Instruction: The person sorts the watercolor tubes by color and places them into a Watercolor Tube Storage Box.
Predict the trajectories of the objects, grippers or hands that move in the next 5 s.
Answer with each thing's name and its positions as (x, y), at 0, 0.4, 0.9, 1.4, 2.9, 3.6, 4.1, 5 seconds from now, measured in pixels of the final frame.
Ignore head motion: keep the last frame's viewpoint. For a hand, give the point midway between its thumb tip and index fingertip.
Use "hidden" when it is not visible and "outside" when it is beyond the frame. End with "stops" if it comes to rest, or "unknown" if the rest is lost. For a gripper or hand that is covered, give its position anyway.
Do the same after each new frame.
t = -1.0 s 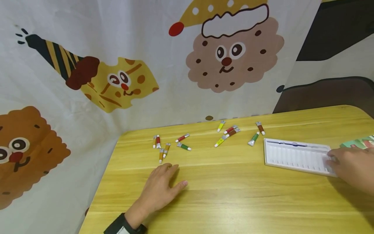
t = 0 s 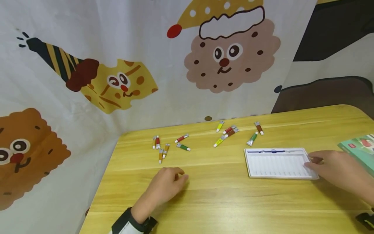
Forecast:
white plastic paint tray: (280, 163) (267, 165) (252, 166) (239, 167) (224, 167) stops
left hand: (189, 175) (197, 175) (206, 177) (208, 177) (197, 174) (185, 160) (161, 156) (161, 159)
right hand: (313, 163) (297, 165) (280, 165) (265, 165) (249, 166) stops

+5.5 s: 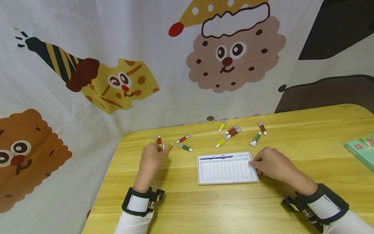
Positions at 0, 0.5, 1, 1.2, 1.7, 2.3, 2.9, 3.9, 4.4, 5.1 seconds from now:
ochre paint tube: (164, 150) (181, 155) (198, 165) (201, 166) (204, 170) stops
left hand: (164, 155) (185, 154) (200, 165) (203, 168) (206, 171) (205, 172) (205, 171) (204, 173) (205, 173) (185, 144)

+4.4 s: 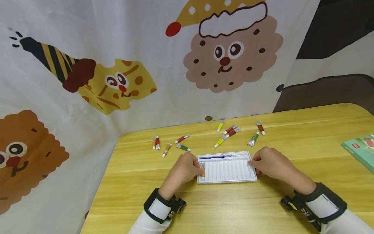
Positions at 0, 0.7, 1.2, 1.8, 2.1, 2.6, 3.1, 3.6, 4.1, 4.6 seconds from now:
ochre paint tube: (167, 150) hidden hidden (170, 151) (171, 152) (178, 150) (188, 151) (200, 158) (204, 166) (206, 167)
left hand: (203, 173) (183, 144) (177, 154) (170, 155) (172, 158) (179, 155) (192, 155) (201, 164) (206, 170) (208, 174)

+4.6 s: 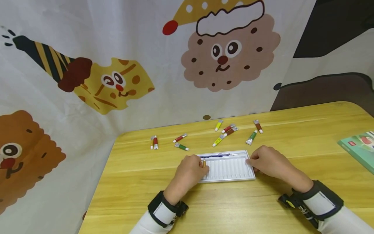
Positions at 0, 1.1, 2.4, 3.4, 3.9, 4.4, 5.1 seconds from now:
left hand: (206, 173) (205, 175) (206, 175) (200, 160) (170, 135) (152, 137) (151, 147)

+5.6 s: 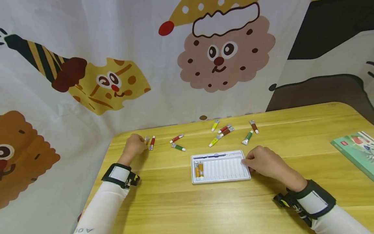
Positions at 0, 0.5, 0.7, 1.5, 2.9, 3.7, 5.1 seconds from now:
ochre paint tube: (146, 141) (147, 140) (151, 142) (182, 155) (205, 168) stops
left hand: (145, 148) (150, 142) (154, 143) (184, 157) (208, 174) (207, 176) (205, 172)

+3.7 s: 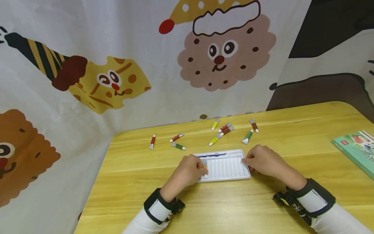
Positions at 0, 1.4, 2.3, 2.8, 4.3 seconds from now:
red paint tube: (153, 142) (153, 142) (153, 141) (153, 141) (166, 160)
left hand: (206, 174) (204, 170) (166, 135) (153, 148) (156, 158)

